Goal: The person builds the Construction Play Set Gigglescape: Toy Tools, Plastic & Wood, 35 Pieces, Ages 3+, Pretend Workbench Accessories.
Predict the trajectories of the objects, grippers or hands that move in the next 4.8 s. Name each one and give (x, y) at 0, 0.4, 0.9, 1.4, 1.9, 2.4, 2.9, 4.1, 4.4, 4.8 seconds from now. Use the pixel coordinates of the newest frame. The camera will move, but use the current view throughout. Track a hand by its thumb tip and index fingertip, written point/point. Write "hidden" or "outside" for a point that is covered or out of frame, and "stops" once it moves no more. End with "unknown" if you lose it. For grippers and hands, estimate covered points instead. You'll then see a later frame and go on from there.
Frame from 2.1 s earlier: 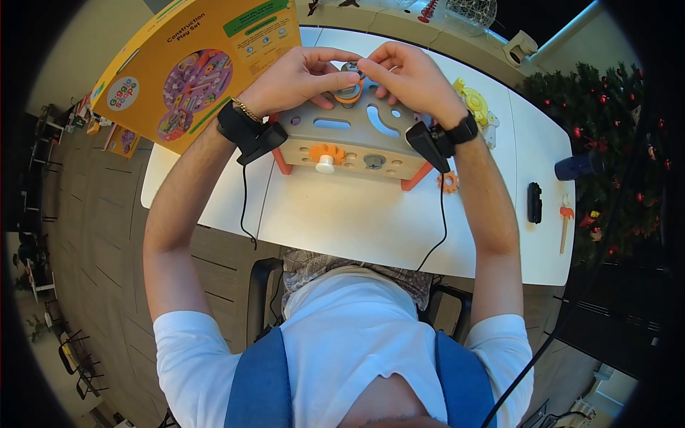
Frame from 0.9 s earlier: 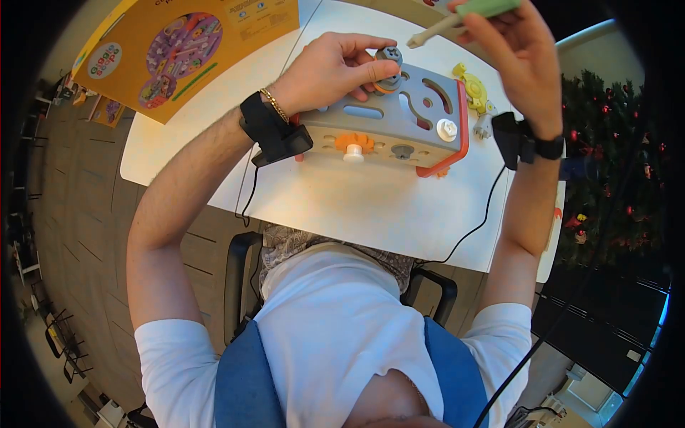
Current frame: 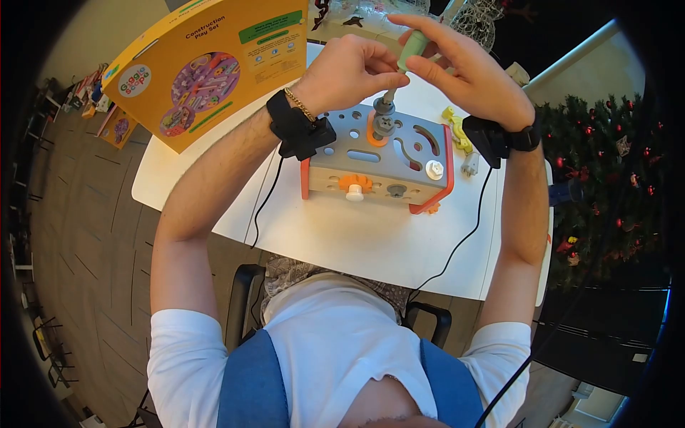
green-handled toy screwdriver: (407, 59) (401, 59) (398, 59) (394, 63) (396, 72) (399, 76) (401, 78) (393, 70) (400, 69) (399, 78)
gray toy bolt: (383, 106) (379, 107) (374, 106) (367, 111) (371, 113) (369, 114) (370, 114) (367, 110) hidden hidden
left hand: (406, 82)/(398, 66) (400, 87)/(394, 81) (400, 84)/(400, 52) (396, 86)/(401, 49) (393, 93)/(407, 63) (391, 96)/(403, 71) (392, 96)/(399, 73) (386, 92)/(395, 67) (385, 103)/(396, 72) (384, 108)/(390, 79)
right hand: (408, 58)/(392, 26) (410, 46)/(408, 31) (396, 49)/(402, 32) (353, 17)/(387, 31) (391, 66)/(412, 55) (401, 74)/(401, 57) (429, 81)/(422, 60) (407, 56)/(398, 49) (418, 61)/(401, 54) (419, 70)/(399, 66)

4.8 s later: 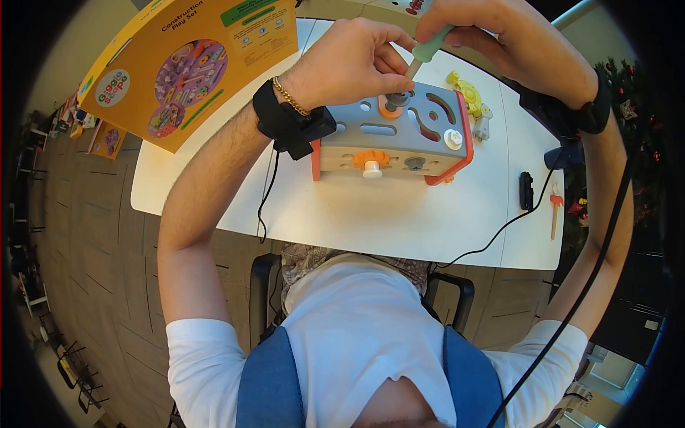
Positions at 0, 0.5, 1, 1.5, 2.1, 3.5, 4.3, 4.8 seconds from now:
green-handled toy screwdriver: (425, 50) (436, 51) (446, 62) (416, 55) (440, 68) (412, 52) (406, 49) (402, 49)
gray toy bolt: (398, 96) (396, 97) (397, 100) (391, 103) (393, 105) (382, 100) stops
left hand: (407, 83)/(409, 52) (427, 76)/(430, 43) (431, 82)/(438, 46) (419, 77)/(432, 51) (419, 83)/(426, 47) (401, 80)/(404, 56) (401, 80)/(399, 58) (389, 79)/(400, 50)
right hand: (452, 43)/(430, 39) (439, 34)/(439, 12) (453, 63)/(471, 45) (426, 55)/(447, 40) (439, 49)/(446, 36) (422, 47)/(408, 38) (419, 46)/(401, 41) (405, 43)/(430, 42)

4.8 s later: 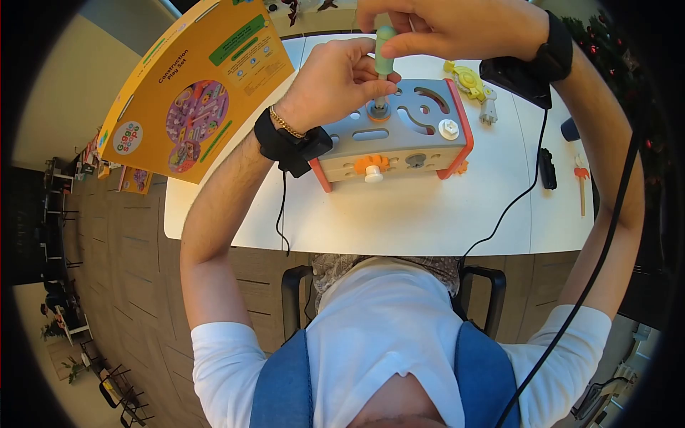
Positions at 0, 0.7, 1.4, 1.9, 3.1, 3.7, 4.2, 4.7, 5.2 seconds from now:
toy workbench with gray top and red ends: (390, 128) (390, 128) (390, 119) (385, 120) (356, 134) (380, 126) (365, 114) (389, 125) (389, 120)
green-handled toy screwdriver: (383, 62) (419, 45) (519, 140) (494, 121) stops
gray toy bolt: hidden (375, 88) (375, 86) (374, 86) hidden hidden (346, 79) (373, 120) (375, 123)
gray toy bolt: (379, 109) (379, 108) (379, 107) (379, 105) hidden (377, 85) (362, 93) (401, 124) (401, 125)
yellow toy saw with gray mount: (470, 82) (470, 82) (470, 82) (477, 61) (346, 79) (344, 83) (331, 102) (445, 177) (451, 187)
left hand: (387, 86)/(391, 56) (361, 122)/(356, 67) (348, 146)/(317, 102) (340, 146)/(320, 115) (346, 149)/(316, 113) (312, 114)/(308, 84) (304, 143)/(284, 115) (305, 188)/(323, 163) (339, 72)/(352, 51)
right hand: (388, 53)/(413, 44) (450, 50)/(442, 31) (512, 144)/(528, 140) (483, 77)/(479, 80) (325, 93)/(306, 57) (404, 204)/(422, 169) (379, 194)/(407, 132) (426, 205)/(441, 127) (407, 202)/(438, 147)

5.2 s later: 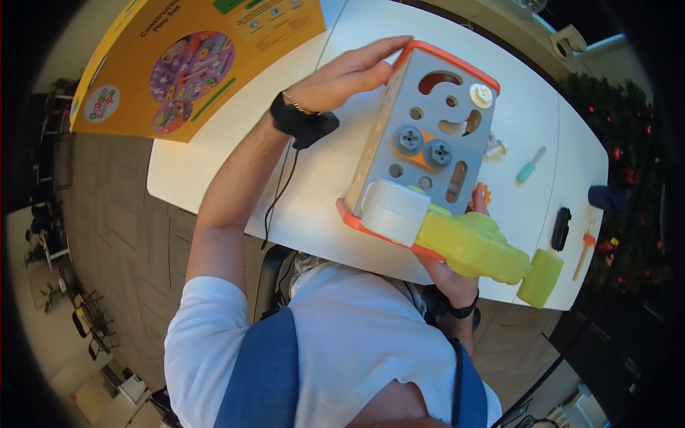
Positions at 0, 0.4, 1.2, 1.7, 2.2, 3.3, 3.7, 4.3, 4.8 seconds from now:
toy workbench with gray top and red ends: (426, 144) (414, 149) (391, 148) (383, 132) (389, 138) (385, 142) stops
gray toy bolt: (409, 140) (401, 148) (411, 168) (387, 141) (389, 151) (402, 154) stops
gray toy bolt: (438, 153) (432, 154) (430, 141) (400, 114) (411, 125) stops
yellow toy saw with gray mount: (466, 241) (477, 239) (532, 175) (494, 117) (502, 125) (507, 154) stops
orange toy gear: (484, 194) (484, 194) (484, 194) (484, 194) (484, 194) (484, 194) (484, 194) (480, 197) (466, 211)
white toy bolt: (497, 150) (497, 150) (497, 150) (497, 150) (497, 150) hidden hidden hidden (472, 244)
left hand: (387, 73)/(409, 41) (359, 95)/(373, 49) (325, 183)/(303, 116) (321, 187)/(278, 123) (307, 186)/(271, 135) (423, 292)/(433, 283) (429, 256)/(437, 261) (450, 259)/(454, 254) (472, 228)/(481, 233)
right hand: (414, 240)/(468, 188) (429, 229)/(454, 188) (432, 243)/(457, 210) (430, 217)/(464, 154) (505, 157)/(515, 134) (493, 180)/(498, 179) (491, 186)/(498, 175) (471, 202)/(492, 190) (448, 249)/(463, 217)

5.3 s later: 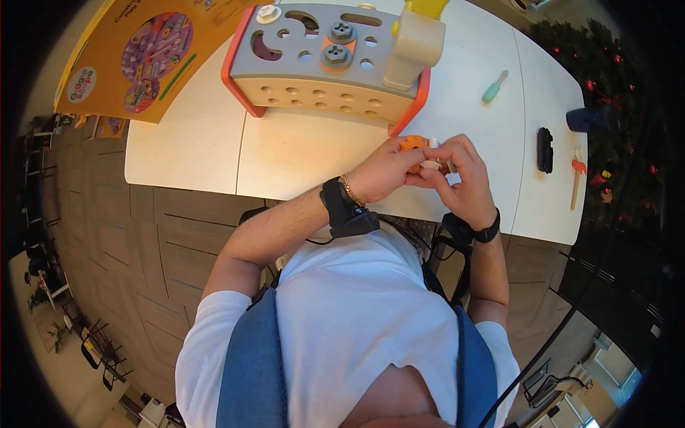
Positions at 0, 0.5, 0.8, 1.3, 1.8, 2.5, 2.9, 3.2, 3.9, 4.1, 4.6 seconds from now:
toy workbench with gray top and red ends: (326, 64) (326, 64) (326, 64) (326, 64) (325, 66) (341, 83) (339, 75) (334, 69) (366, 23) (355, 3) (368, 26)
gray toy bolt: (335, 55) (335, 55) (335, 55) (335, 55) (339, 59) (369, 89) (366, 81) (354, 70) hidden hidden hidden
gray toy bolt: (341, 32) (341, 32) (341, 32) (341, 32) (342, 34) (364, 60) (361, 54) (353, 43) hidden hidden hidden
yellow toy saw with gray mount: (421, 21) (421, 21) (421, 21) (421, 21) outside outside outside outside outside hidden hidden
orange toy gear: (413, 146) (394, 159) (402, 169) (383, 189) (351, 157) (323, 131) (317, 116) (311, 95) (298, 43) (285, 25) hidden
white toy bolt: (431, 146) (409, 176) (401, 188) (374, 198) (346, 153) (313, 132) (309, 110) (304, 88) (293, 38) (283, 18) hidden
white toy nut: (430, 166) hidden hidden hidden hidden hidden hidden (389, 165) (391, 155) (422, 97) (399, 58)
left hand: (428, 146)/(443, 151) (411, 153)/(420, 160) (398, 150)/(420, 159) (374, 149)/(377, 106) (265, 93)/(249, 43) (322, 150)/(275, 84) (311, 132)/(272, 78) (321, 128)/(310, 86) (325, 60)/outside (328, 26)/outside (356, 59)/(339, 21)
right hand: (426, 166)/(431, 149) (403, 184)/(410, 165) (407, 199)/(406, 185) (365, 214)/(382, 179) (345, 178)/(357, 151) (318, 156)/(342, 133) (341, 149)/(354, 134) (373, 171)/(366, 154) (379, 168)/(375, 128) (416, 108)/(418, 70) (403, 54)/(396, 68)

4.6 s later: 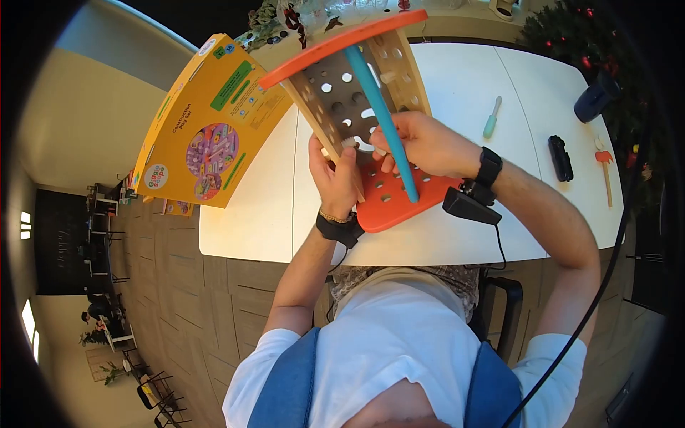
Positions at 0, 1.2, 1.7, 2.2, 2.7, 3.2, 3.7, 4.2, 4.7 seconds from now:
toy workbench with gray top and red ends: (359, 112) (371, 136) (369, 138) (367, 138) (360, 138) (371, 139) (365, 119) (397, 171) (387, 135)
yellow toy saw with gray mount: hidden hidden hidden hidden hidden hidden (274, 48) (347, 49) (354, 24)
orange toy gear: hidden hidden hidden hidden hidden hidden (294, 174) (316, 198) (312, 146)
white toy bolt: hidden (352, 172) (350, 170) (350, 173) (337, 180) (323, 188) (289, 176) (312, 200) (307, 148)
white toy nut: (376, 137) (359, 171) (359, 168) (344, 170) (332, 172) hidden hidden hidden hidden
left hand: (350, 146)/(331, 120) (361, 176)/(343, 146) (358, 188)/(344, 146) (357, 193)/(349, 151) (349, 193)/(336, 149) (348, 202)/(325, 151) (317, 182)/(265, 135) (347, 206)/(303, 158) (344, 188)/(305, 141)
right hand: (374, 135)/(379, 145) (349, 156)/(365, 164) (352, 157)/(371, 182) (339, 166)/(351, 174) (329, 169)/(343, 165) (333, 174)/(345, 184) (450, 100)/(407, 114) (472, 108)/(445, 115) (466, 110)/(454, 114)

